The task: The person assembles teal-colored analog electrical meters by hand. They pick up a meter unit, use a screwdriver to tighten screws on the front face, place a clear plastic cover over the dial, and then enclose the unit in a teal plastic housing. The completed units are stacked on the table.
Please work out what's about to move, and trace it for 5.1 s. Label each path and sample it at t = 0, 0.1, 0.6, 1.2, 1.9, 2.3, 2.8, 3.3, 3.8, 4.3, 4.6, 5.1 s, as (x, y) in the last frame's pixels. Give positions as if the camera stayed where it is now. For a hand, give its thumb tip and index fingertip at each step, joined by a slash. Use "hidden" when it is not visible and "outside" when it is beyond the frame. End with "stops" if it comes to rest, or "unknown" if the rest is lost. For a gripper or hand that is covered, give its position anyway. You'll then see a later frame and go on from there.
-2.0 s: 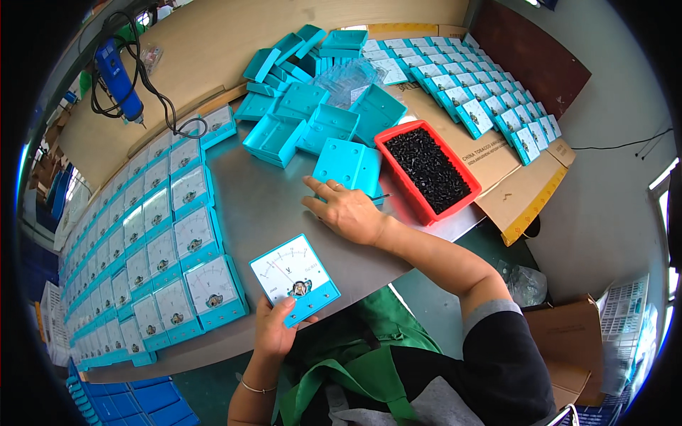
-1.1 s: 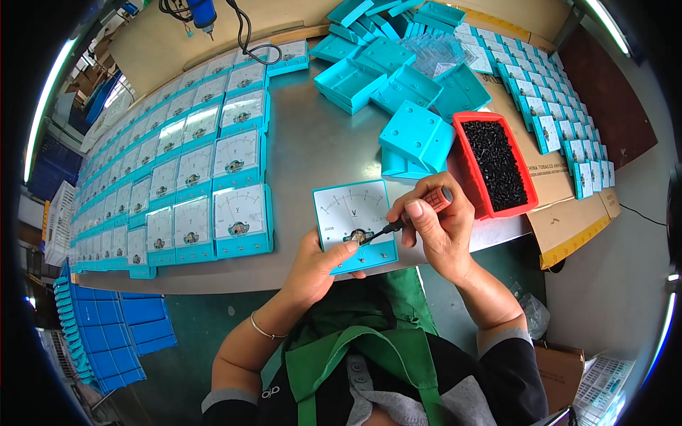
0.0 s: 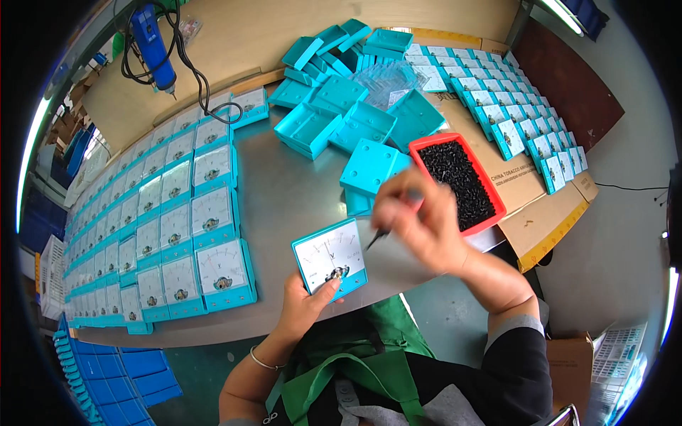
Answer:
teal analog meter with white dial: (330, 262) (334, 265) (341, 267) (347, 285) (363, 324) (354, 326) (371, 319) (357, 324) (367, 321) (375, 323) stops
red-handled screwdriver: (396, 213) (410, 104) hidden hidden (386, 261) (428, 226) (466, 202) (466, 203) (380, 278) (373, 276) (403, 210) (390, 262)
clear plastic cover: hidden hidden hidden (311, 208) (352, 279) (336, 259) (344, 253) (346, 266) (354, 262) (362, 265) (365, 263) (360, 262)
left hand: (337, 282)/(335, 267) (338, 283)/(335, 267) (345, 290)/(340, 271) (344, 310)/(342, 287) (351, 341)/(356, 328) (334, 341)/(345, 326) (356, 337)/(363, 323) (346, 341)/(353, 322) (355, 339)/(360, 321) (356, 342)/(363, 326) (359, 339)/(365, 328) (358, 337)/(367, 320)
right hand: (370, 225)/(375, 214) (396, 108)/(394, 105) (369, 88)/(388, 79) (343, 228)/(333, 215) (374, 279)/(361, 261) (381, 260)/(355, 255) (459, 203)/(457, 198) (441, 215)/(442, 209) (372, 283)/(367, 279) (372, 285)/(372, 277) (374, 278)/(365, 261) (371, 249)/(365, 239)

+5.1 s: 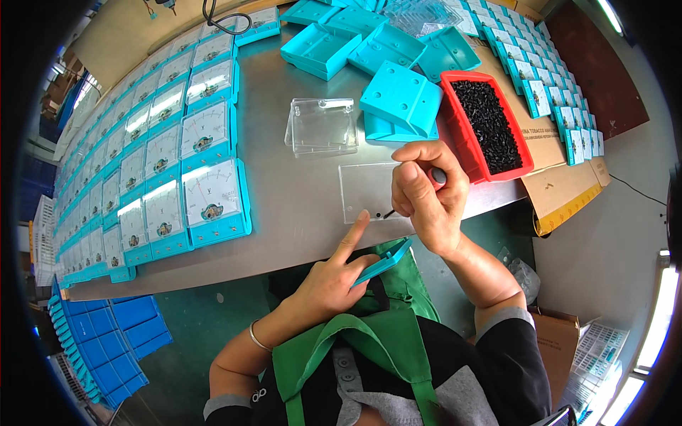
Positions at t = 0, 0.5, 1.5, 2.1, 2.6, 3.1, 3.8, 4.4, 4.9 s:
teal analog meter with white dial: (383, 263) (380, 264) (331, 229) (332, 234) (333, 239) (342, 238) (341, 242) (350, 248) (335, 202)
red-handled screwdriver: (420, 189) (412, 186) (400, 216) (382, 219) (421, 221) hidden hidden hidden (389, 235)
clear plastic cover: (371, 193) (367, 193) (342, 210) (328, 218) (333, 228) (343, 227) (342, 230) (350, 236) (326, 206)
left hand: (362, 280)/(374, 261) (356, 281)/(369, 261) (293, 222)/(327, 214) (286, 216)/(333, 216) (334, 262)/(340, 229) (333, 262)/(345, 234) (331, 265)/(345, 237) (337, 268)/(351, 239) (340, 243)/(283, 169)
right hand: (400, 170)/(391, 159) (391, 169)/(383, 165) (376, 253)/(361, 201) (363, 254)/(343, 213) (387, 228)/(382, 201) (356, 262)/(347, 255) (356, 262)/(348, 257) (358, 261)/(351, 258) (360, 248)/(381, 227)

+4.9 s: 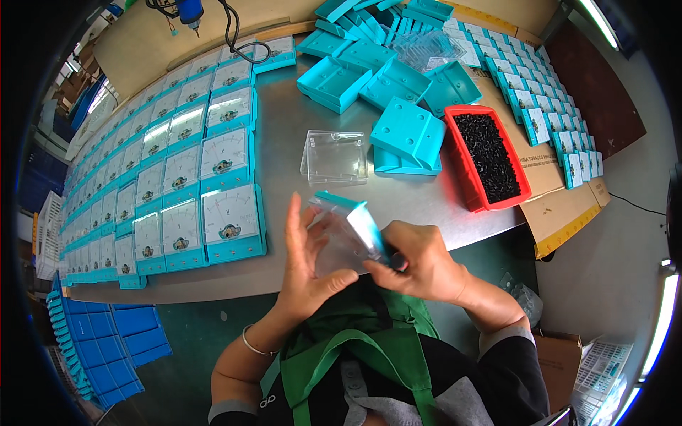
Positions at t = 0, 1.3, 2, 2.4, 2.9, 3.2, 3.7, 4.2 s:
teal analog meter with white dial: (350, 229) (329, 261) (320, 237) (304, 145) (268, 82) (274, 74) stops
red-handled screwdriver: (395, 260) (392, 253) (386, 245) (431, 206) (532, 140) (498, 83) (481, 63) (467, 47)
clear plastic cover: (341, 232) (312, 250) (314, 241) (302, 136) (268, 77) (274, 70) stops
teal plastic housing: (408, 132) (358, 245) (340, 215) (323, 161) (281, 92) stops
left hand: (352, 266)/(301, 196) (343, 281)/(314, 207) (357, 280)/(326, 230) (289, 174)/(307, 134) (264, 106)/(276, 73) (278, 130)/(288, 87) (243, 200)/(244, 171) (229, 211)/(233, 191)
right hand: (369, 271)/(388, 253) (372, 281)/(359, 220) (348, 257)/(352, 204) (409, 168)/(387, 161) (513, 131)/(508, 126) (491, 87)/(496, 83) (441, 61)/(444, 41) (445, 42)/(445, 35)

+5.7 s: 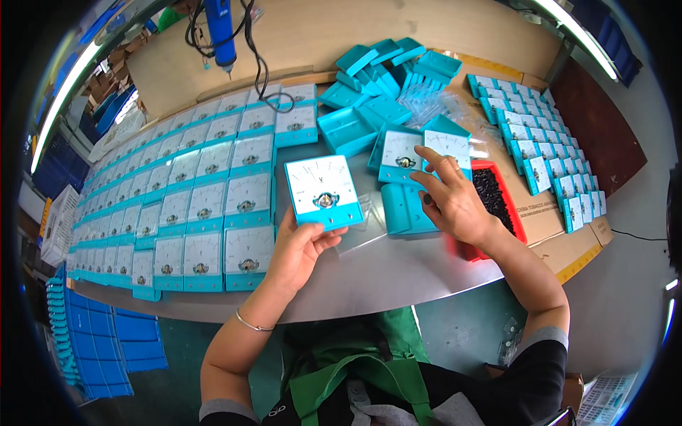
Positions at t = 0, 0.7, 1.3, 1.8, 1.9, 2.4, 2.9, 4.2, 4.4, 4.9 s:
red-handled screwdriver: (428, 199) (381, 282) (408, 252) (395, 277) (377, 270) (440, 243) (494, 217) (359, 266) (379, 250) (384, 265)
clear plastic cover: (360, 226) (360, 226) (360, 226) (357, 277) (347, 278) (356, 269) stops
teal analog meter with white dial: (323, 193) (336, 279) (341, 302) (352, 340) (370, 334) (399, 322) (390, 328) (375, 324) stops
teal analog meter with white dial: (448, 154) (430, 166) stops
left hand: (321, 222)/(319, 197) (333, 296)/(329, 270) (339, 324)/(337, 298) (332, 352)/(345, 336) (339, 348)/(359, 333) (371, 337)/(402, 316) (364, 345)/(389, 324) (357, 340)/(369, 320) stops
right hand: (427, 196)/(415, 172) (386, 277)/(392, 271) (397, 233)/(389, 230) (388, 278)/(370, 269) (380, 271)/(359, 261) (480, 217)/(481, 213) (483, 218)/(480, 213) (366, 281)/(364, 267) (354, 261)/(348, 245) (367, 260)/(355, 259)

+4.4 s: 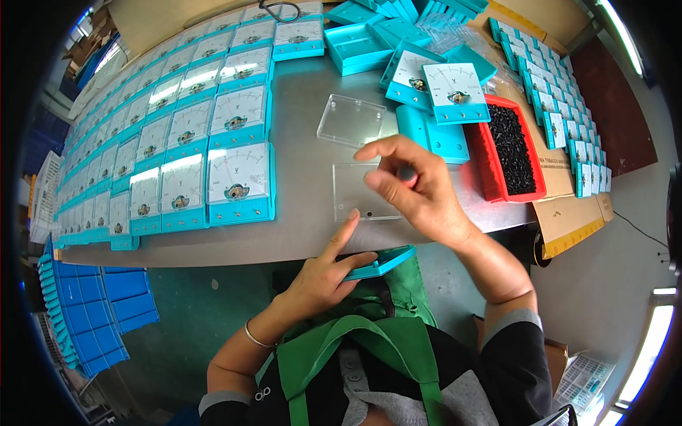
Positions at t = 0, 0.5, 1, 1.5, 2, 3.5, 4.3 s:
red-handled screwdriver: (406, 175) (414, 192) (414, 201) (436, 171) (433, 219) (422, 243) hidden
clear plastic cover: (365, 192) (367, 193) (368, 194) (365, 191) (375, 198) (354, 219) (371, 232)
teal analog meter with white dial: (379, 264) (382, 265) (377, 270) (330, 250) (344, 225) (353, 230) (368, 243)
left hand: (359, 283)/(374, 261) (362, 282)/(378, 261) (361, 283)/(378, 261) (327, 275)/(327, 253) (314, 226)/(339, 219) (346, 253)/(355, 229) (354, 262)/(366, 242)
right hand: (374, 185)/(368, 165) (392, 185)/(379, 182) (397, 174)/(389, 172) (402, 178)/(391, 159) (407, 246)/(398, 191) (396, 232)/(384, 232) (373, 269)/(370, 256)

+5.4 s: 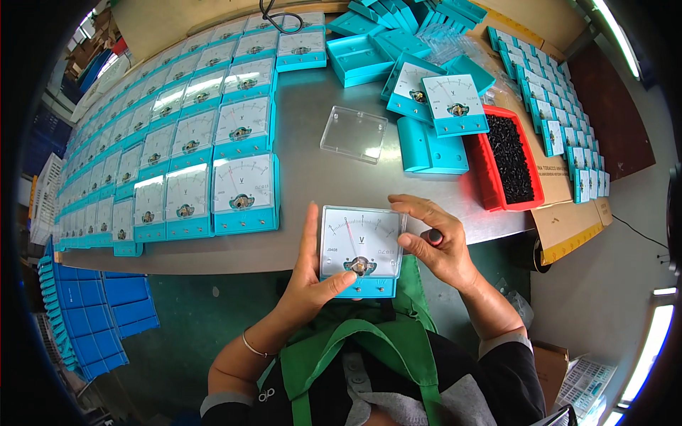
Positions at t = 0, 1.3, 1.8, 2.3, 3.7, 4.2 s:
red-handled screwdriver: (432, 236) (425, 219) (455, 230) hidden (426, 232) hidden
clear plastic cover: (362, 242) (316, 241) (353, 247) (323, 254) (362, 242) (339, 205)
teal plastic housing: (433, 148) (433, 148) (415, 200) (392, 236) (388, 218) (356, 238)
teal analog meter with white dial: (360, 251) (334, 250) (371, 259) (346, 257) (366, 245) (340, 214)
left hand: (354, 272)/(337, 217) (346, 275)/(312, 189) (364, 255)/(372, 203) (349, 271)/(337, 197) (376, 284)/(379, 242) (320, 235)/(357, 202)
right hand: (403, 237)/(396, 208) (395, 229)/(407, 194) (430, 232)/(439, 199) (418, 254)/(389, 203) (394, 245)/(388, 209) (379, 169)/(374, 155)

